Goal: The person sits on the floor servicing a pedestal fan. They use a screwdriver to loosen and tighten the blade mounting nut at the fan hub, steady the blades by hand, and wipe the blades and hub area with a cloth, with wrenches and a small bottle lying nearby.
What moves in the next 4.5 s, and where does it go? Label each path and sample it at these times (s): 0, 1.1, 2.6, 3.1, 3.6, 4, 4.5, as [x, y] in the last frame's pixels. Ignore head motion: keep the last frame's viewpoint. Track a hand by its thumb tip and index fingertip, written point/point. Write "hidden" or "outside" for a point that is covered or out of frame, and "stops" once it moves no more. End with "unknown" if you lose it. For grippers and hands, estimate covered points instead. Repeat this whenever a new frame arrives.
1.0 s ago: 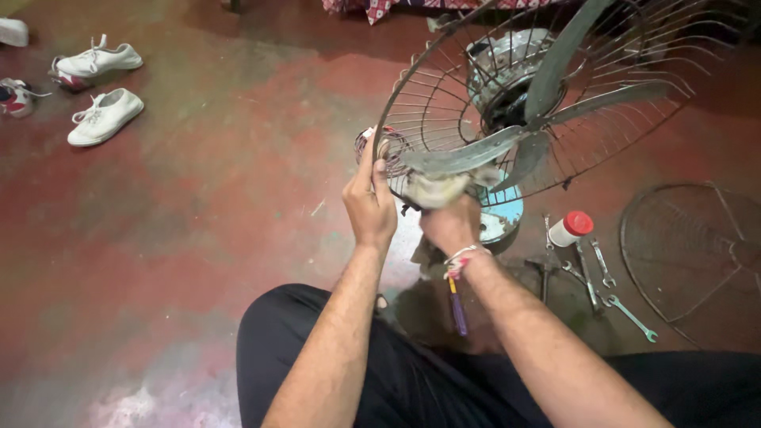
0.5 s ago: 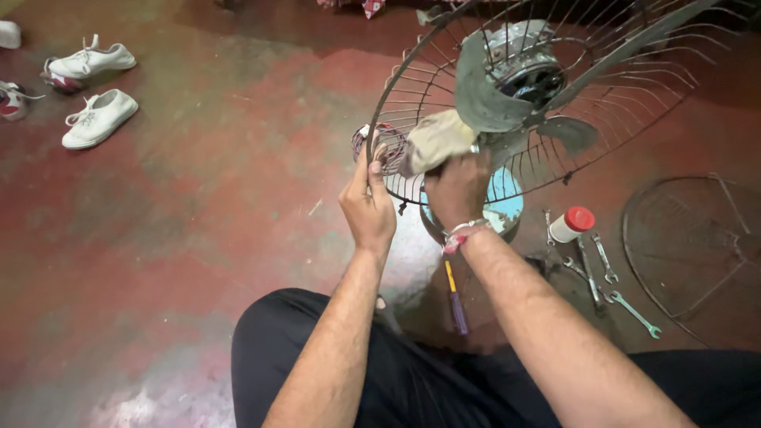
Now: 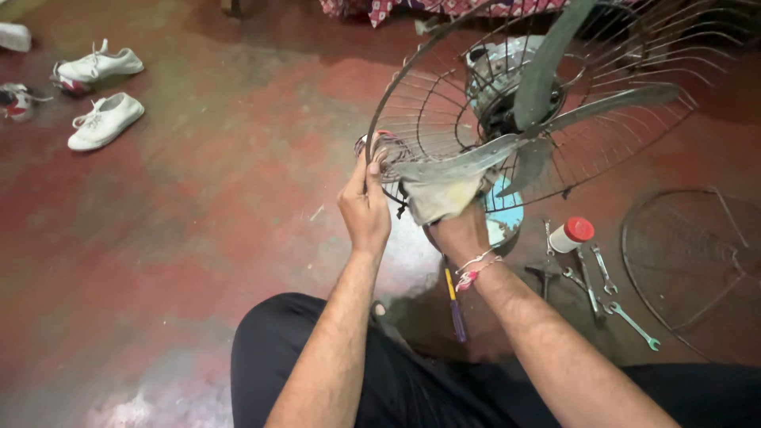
dirty beige cloth: [442, 196] [430, 185] [450, 172] [481, 188] [477, 203] [435, 196] [465, 201]
left hand: [372, 163]/[372, 139] [365, 156]/[371, 136] [364, 161]/[371, 148] [363, 160]/[373, 148] [362, 163]/[370, 147] [364, 169]/[377, 152] [365, 174]/[375, 159]
right hand: [426, 206]/[426, 185] [403, 191]/[408, 171] [426, 177]/[428, 159] [454, 187]/[457, 179] [457, 210]/[453, 191] [426, 221]/[416, 193] [453, 212]/[444, 195]

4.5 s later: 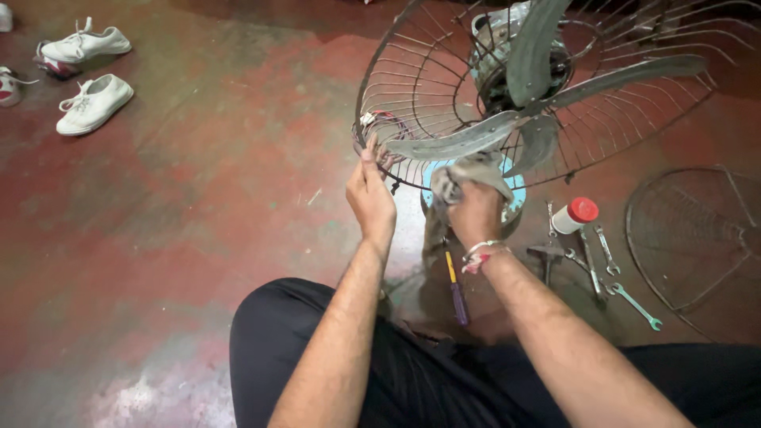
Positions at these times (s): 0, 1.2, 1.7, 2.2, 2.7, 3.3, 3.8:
dirty beige cloth: [467, 181] [444, 187] [429, 176] [481, 202] [461, 193] [509, 218] [498, 256]
left hand: [364, 153]/[374, 138] [370, 159]/[379, 146] [375, 162]/[380, 148] [373, 159]/[380, 146] [375, 162]/[380, 147] [381, 170]/[362, 172] [474, 231]/[468, 229]
right hand: [455, 192]/[446, 175] [443, 211]/[445, 203] [436, 198]/[429, 192] [492, 210]/[477, 193] [463, 207]/[459, 201] [517, 230]/[514, 221] [513, 262]/[506, 245]

